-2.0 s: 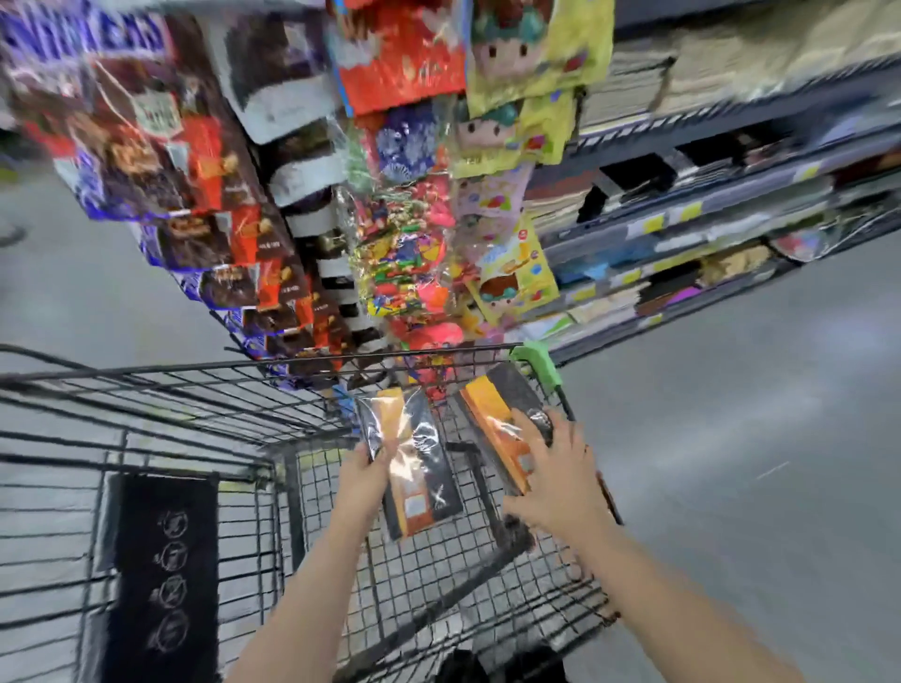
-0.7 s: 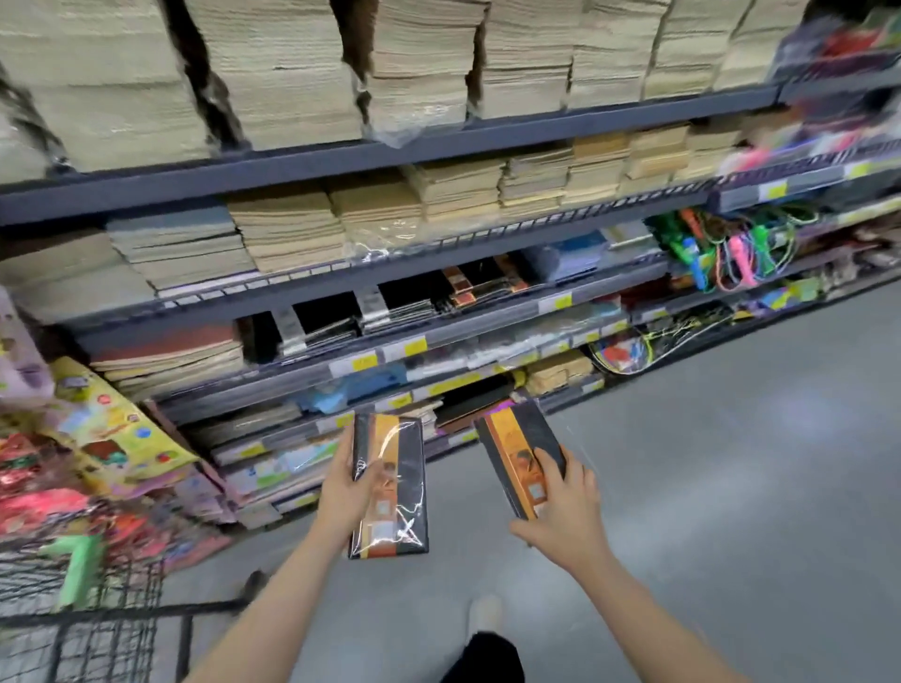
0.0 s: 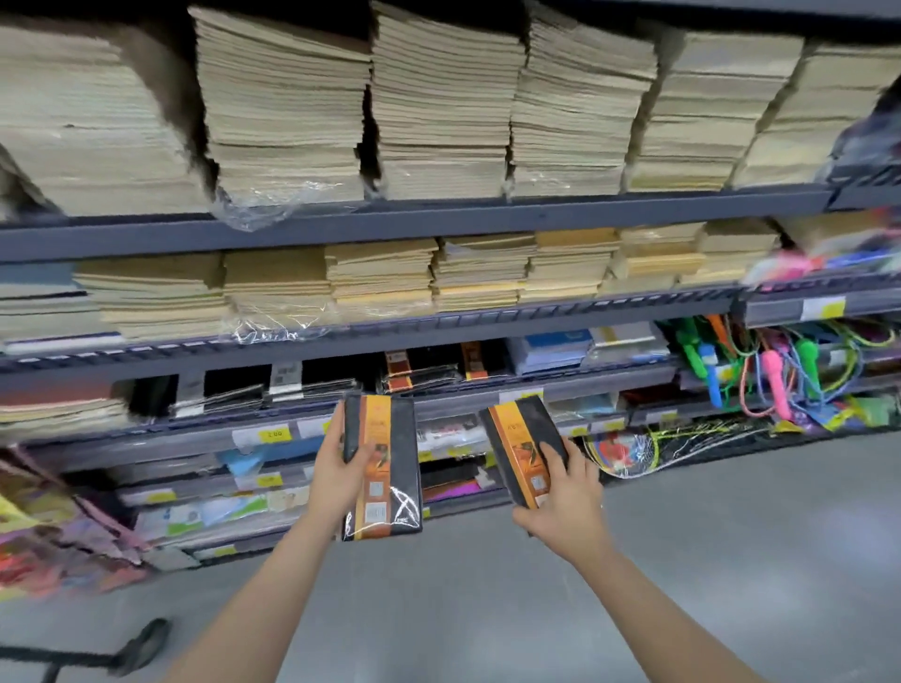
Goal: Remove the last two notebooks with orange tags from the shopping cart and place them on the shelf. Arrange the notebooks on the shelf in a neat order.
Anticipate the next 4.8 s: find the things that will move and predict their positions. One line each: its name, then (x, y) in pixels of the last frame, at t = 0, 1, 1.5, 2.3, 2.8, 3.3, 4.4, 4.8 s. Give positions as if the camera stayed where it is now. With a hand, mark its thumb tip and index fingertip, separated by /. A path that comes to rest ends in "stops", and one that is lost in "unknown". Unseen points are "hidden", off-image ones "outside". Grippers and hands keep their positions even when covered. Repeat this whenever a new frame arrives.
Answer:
larger black notebook with orange band: (383, 465) (400, 419) (425, 430) (418, 348) (411, 344) (413, 347) (415, 355) (415, 359)
smaller black notebook with orange band: (527, 448) (483, 364) (492, 401) (487, 365) (480, 359) stops
left hand: (375, 437)/(346, 396) (391, 415)/(360, 393) (415, 420)/(389, 400) (441, 382)/(430, 361) (433, 373)/(421, 357) (472, 376)/(450, 371) (400, 376)/(372, 359) (396, 387)/(366, 391)
right hand: (513, 508)/(544, 439) (465, 393)/(488, 362) (480, 434)/(479, 402) (501, 361)/(506, 354) (490, 363)/(486, 352) (502, 380)/(509, 365) (431, 373)/(432, 346) (450, 376)/(459, 369)

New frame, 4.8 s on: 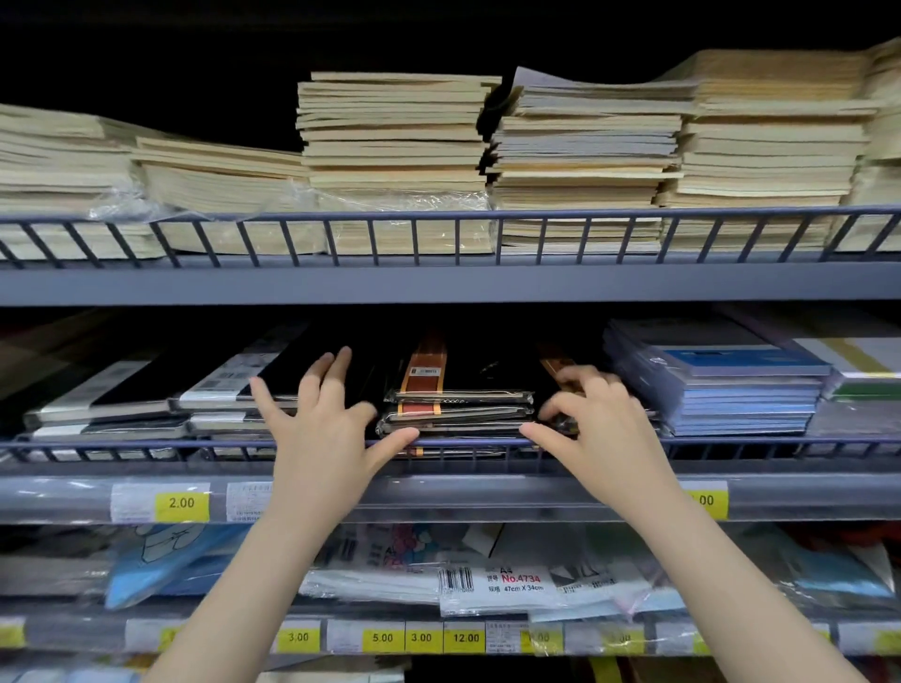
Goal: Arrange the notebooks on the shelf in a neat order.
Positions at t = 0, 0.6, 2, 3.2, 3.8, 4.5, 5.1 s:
left hand: (414, 430)/(364, 445) (397, 419)/(358, 446) (397, 407)/(354, 424) (411, 405)/(364, 385) (312, 410)/(296, 379) (210, 405)/(184, 375) (225, 419)/(205, 395)
right hand: (524, 425)/(543, 419) (515, 430)/(523, 452) (498, 415)/(519, 417) (533, 410)/(548, 380) (506, 437)/(527, 379) (320, 419)/(352, 366) (317, 420)/(343, 384)

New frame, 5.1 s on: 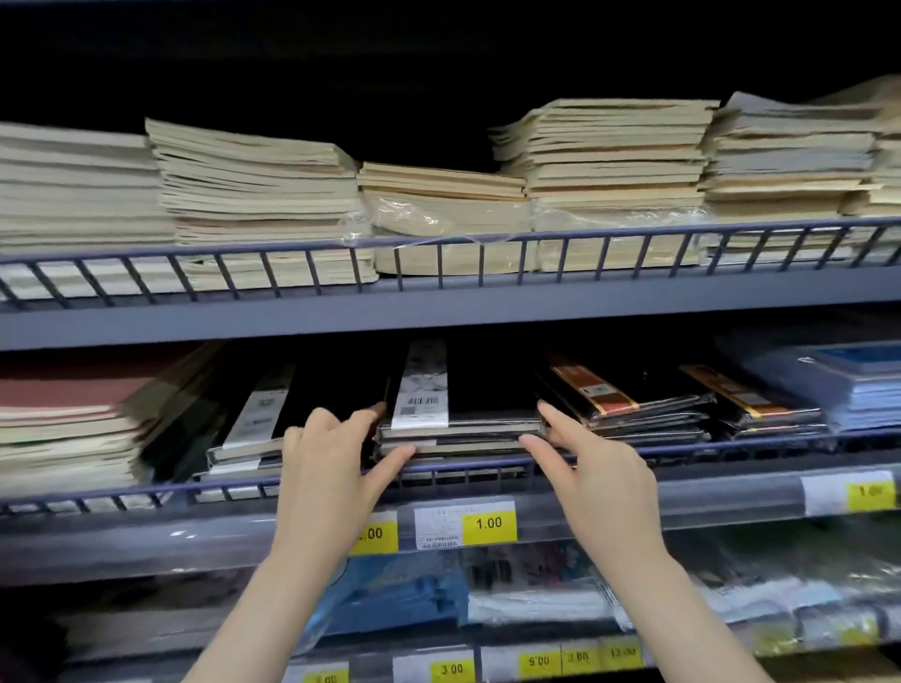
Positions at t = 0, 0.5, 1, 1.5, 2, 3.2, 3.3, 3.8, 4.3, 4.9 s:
left hand: (410, 442)/(377, 419) (410, 433)/(384, 432) (405, 441)/(386, 423) (320, 439)/(319, 412) (217, 457)/(192, 474) (396, 431)/(381, 376) (424, 431)/(411, 392) (460, 433)/(423, 396) (587, 420)/(553, 422) (603, 432)/(561, 384)
right hand: (524, 436)/(534, 398) (515, 431)/(537, 391) (510, 436)/(542, 377) (412, 436)/(422, 409) (329, 475)/(367, 427) (526, 434)/(558, 384) (521, 423)/(548, 387) (563, 442)/(586, 390) (682, 417)/(693, 377) (699, 432)/(717, 378)

